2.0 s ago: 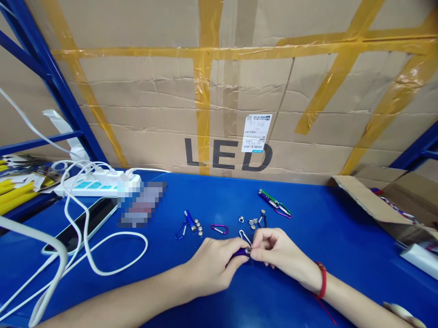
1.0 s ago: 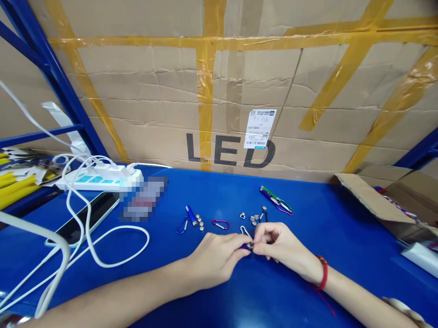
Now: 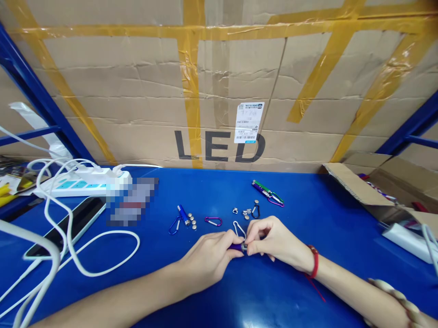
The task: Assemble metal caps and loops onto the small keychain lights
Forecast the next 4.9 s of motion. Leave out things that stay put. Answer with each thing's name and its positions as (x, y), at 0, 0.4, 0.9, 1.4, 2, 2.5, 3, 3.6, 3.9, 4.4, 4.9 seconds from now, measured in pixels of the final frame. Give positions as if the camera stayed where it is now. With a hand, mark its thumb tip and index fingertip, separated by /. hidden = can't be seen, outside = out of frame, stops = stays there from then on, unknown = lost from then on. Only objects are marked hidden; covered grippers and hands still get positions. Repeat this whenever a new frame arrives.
purple keychain light: (237, 247) (237, 246) (235, 239) (235, 237) (235, 239) (235, 240) (235, 241) (236, 241) (238, 243) (240, 248) (242, 252)
left hand: (238, 249)/(240, 251) (237, 247)/(239, 251) (236, 242)/(247, 247) (232, 241)/(241, 241) (234, 243)/(244, 239) (235, 245)/(244, 241) (236, 245)/(245, 244) (236, 243)/(245, 242) (238, 246)/(243, 245) (241, 253)/(241, 249) (239, 252)/(242, 254)
right hand: (242, 253)/(246, 247) (238, 253)/(246, 252) (235, 240)/(248, 248) (236, 237)/(249, 244) (237, 227)/(250, 243) (237, 230)/(251, 246) (238, 236)/(252, 246) (238, 236)/(253, 249) (239, 243)/(255, 251) (238, 252)/(251, 257) (240, 254)/(248, 260)

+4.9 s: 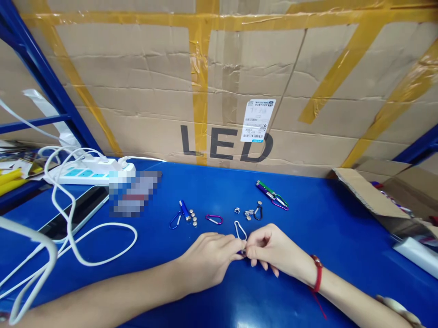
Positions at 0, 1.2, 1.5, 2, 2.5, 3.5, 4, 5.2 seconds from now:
purple keychain light: (242, 252) (242, 244) (242, 243) (236, 239) (235, 238) (238, 243) (236, 265) (242, 256)
silver carabiner: (240, 231) (237, 228) (235, 227) (233, 225) (234, 225) (241, 229) (238, 228) (237, 231)
left hand: (239, 252)/(242, 255) (240, 247)/(252, 242) (238, 245)/(251, 242) (237, 244)/(246, 236) (237, 243)/(242, 238) (241, 244)/(241, 246) (245, 255)/(240, 252) (246, 263)/(241, 254)
right hand: (240, 254)/(248, 261) (243, 250)/(250, 252) (242, 246)/(249, 254) (237, 242)/(247, 249) (241, 237)/(241, 235) (244, 242)/(246, 244) (233, 267)/(240, 266) (239, 261)/(246, 257)

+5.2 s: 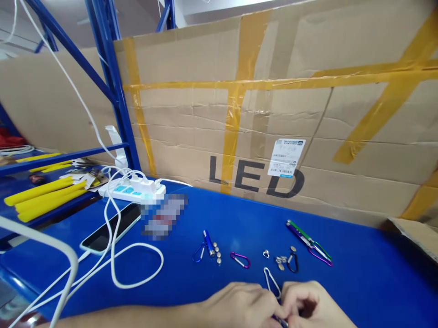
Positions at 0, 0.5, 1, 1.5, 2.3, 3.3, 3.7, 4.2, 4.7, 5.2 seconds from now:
purple keychain light: (279, 321) (277, 316) (274, 310) (274, 296) (278, 320) (273, 300) (270, 291) (271, 299) (268, 296) (269, 295)
silver carabiner: (272, 282) (277, 285) (284, 287) (286, 314) (277, 299) (279, 320) (282, 311) stops

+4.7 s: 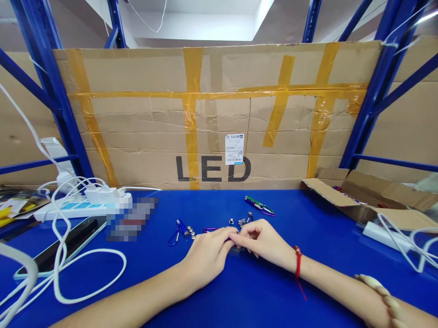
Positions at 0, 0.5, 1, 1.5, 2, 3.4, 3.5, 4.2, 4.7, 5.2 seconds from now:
left hand: (231, 239)/(240, 243) (232, 238)/(241, 241) (232, 238)/(239, 242) (233, 238)/(241, 242) (233, 239)/(240, 240) (232, 233)/(237, 232) stops
right hand: (230, 236)/(240, 250) (231, 233)/(242, 247) (232, 235)/(243, 247) (231, 238)/(244, 248) (234, 225)/(244, 242) (235, 229)/(233, 226) (235, 230)/(232, 227) (235, 235)/(235, 231) stops

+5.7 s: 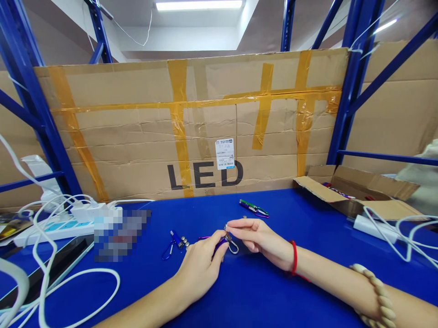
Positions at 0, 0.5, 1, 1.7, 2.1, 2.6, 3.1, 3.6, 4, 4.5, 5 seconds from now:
purple keychain light: (222, 241) (223, 244) (223, 244) (223, 243) (222, 241) (225, 243) (228, 253) (227, 250) (225, 247) (224, 242) (217, 234)
left hand: (226, 242)/(231, 241) (227, 245)/(230, 246) (227, 246)/(230, 249) (225, 245)/(228, 251) (222, 242)/(224, 251) (223, 244)/(226, 253) (227, 255)/(233, 260) (226, 252)/(236, 252) (226, 248)/(235, 249) (225, 244)/(231, 247) (219, 233)/(224, 242)
right hand: (230, 230)/(224, 226) (229, 235)/(223, 232) (229, 237)/(226, 237) (229, 233)/(228, 234) (227, 240)/(225, 237) (229, 242)/(228, 239) (230, 252)/(234, 252) (229, 251)/(234, 251) (228, 247)/(233, 248) (227, 240)/(232, 242) (232, 223)/(232, 227)

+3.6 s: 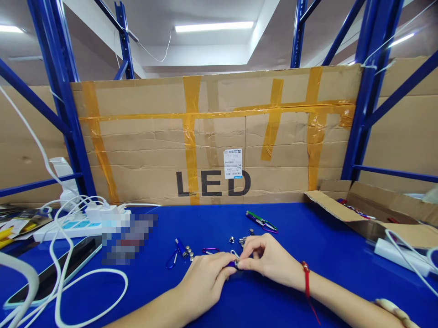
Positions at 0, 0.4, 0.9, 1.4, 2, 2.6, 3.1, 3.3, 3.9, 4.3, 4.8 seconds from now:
purple keychain light: (233, 264) (230, 261) (229, 255) (223, 246) (201, 226) (208, 235) (210, 238) (212, 238) (214, 241) stops
silver carabiner: (234, 254) (238, 265) (239, 263) (237, 260) (237, 260) (237, 260) (237, 260) (236, 261) (248, 266) stops
purple carabiner: (210, 251) (210, 251) (210, 251) (210, 251) (210, 251) (210, 251) (210, 251) (210, 251) (210, 251) (229, 261) (237, 258)
left hand: (232, 266)/(242, 268) (231, 262)/(241, 264) (230, 257)/(237, 261) (225, 245)/(230, 255) (207, 224)/(210, 242) (211, 251)/(211, 248) (215, 254)/(213, 249) (221, 256)/(217, 250) (224, 253)/(221, 253) (225, 250)/(221, 254) (227, 246)/(221, 252)
right hand: (235, 266)/(240, 267) (233, 261)/(239, 263) (233, 254)/(238, 256) (239, 236)/(238, 240) (238, 247)/(234, 237) (241, 241)/(236, 238) (239, 250)/(232, 247) (237, 260)/(227, 251) (238, 265)/(235, 268) (239, 264)/(235, 267) (235, 244)/(230, 242)

